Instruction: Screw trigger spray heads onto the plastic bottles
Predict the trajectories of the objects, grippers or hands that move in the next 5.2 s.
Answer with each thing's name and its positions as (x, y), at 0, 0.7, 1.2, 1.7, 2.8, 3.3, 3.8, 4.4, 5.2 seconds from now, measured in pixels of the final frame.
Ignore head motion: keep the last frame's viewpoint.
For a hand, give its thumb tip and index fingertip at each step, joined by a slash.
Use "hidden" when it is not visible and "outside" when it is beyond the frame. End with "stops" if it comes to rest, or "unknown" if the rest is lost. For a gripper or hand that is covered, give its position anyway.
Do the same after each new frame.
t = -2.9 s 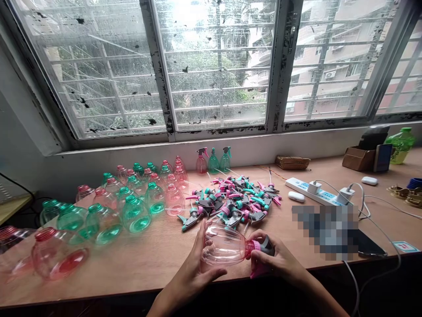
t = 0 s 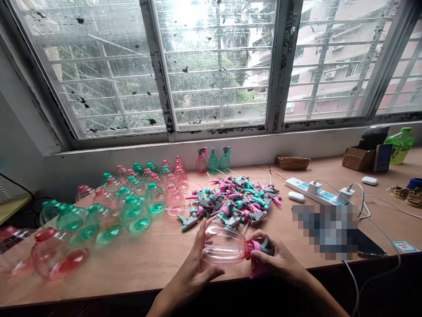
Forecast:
clear pink plastic bottle: (224, 246) (224, 245) (224, 245) (224, 244) (224, 241) (221, 237) (218, 233) (219, 235) (225, 231)
pink and gray trigger spray head: (262, 252) (263, 251) (263, 251) (263, 251) (261, 246) (256, 241) (251, 237) (253, 241) (259, 240)

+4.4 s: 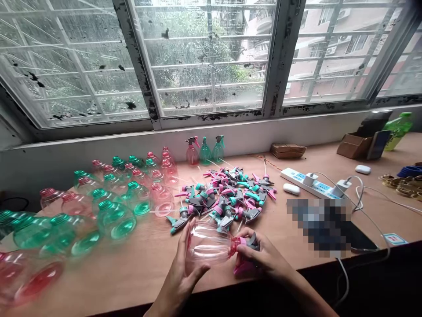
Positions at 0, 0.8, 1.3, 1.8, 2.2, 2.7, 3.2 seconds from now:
clear pink plastic bottle: (210, 244) (217, 238) (214, 245) (214, 243) (214, 244) (213, 246) (210, 271)
pink and gray trigger spray head: (247, 250) (254, 248) (252, 255) (250, 253) (251, 255) (250, 255) (253, 283)
left hand: (207, 261)/(190, 221) (203, 263)/(196, 240) (203, 264)/(197, 243) (202, 258)/(198, 240) (202, 260)/(197, 242) (203, 264)/(196, 239) (163, 276)/(190, 236)
right hand: (238, 245)/(238, 244) (243, 240)/(244, 246) (239, 257)/(241, 250) (240, 247)/(241, 252) (241, 247)/(242, 259) (241, 254)/(241, 254) (237, 296)/(235, 272)

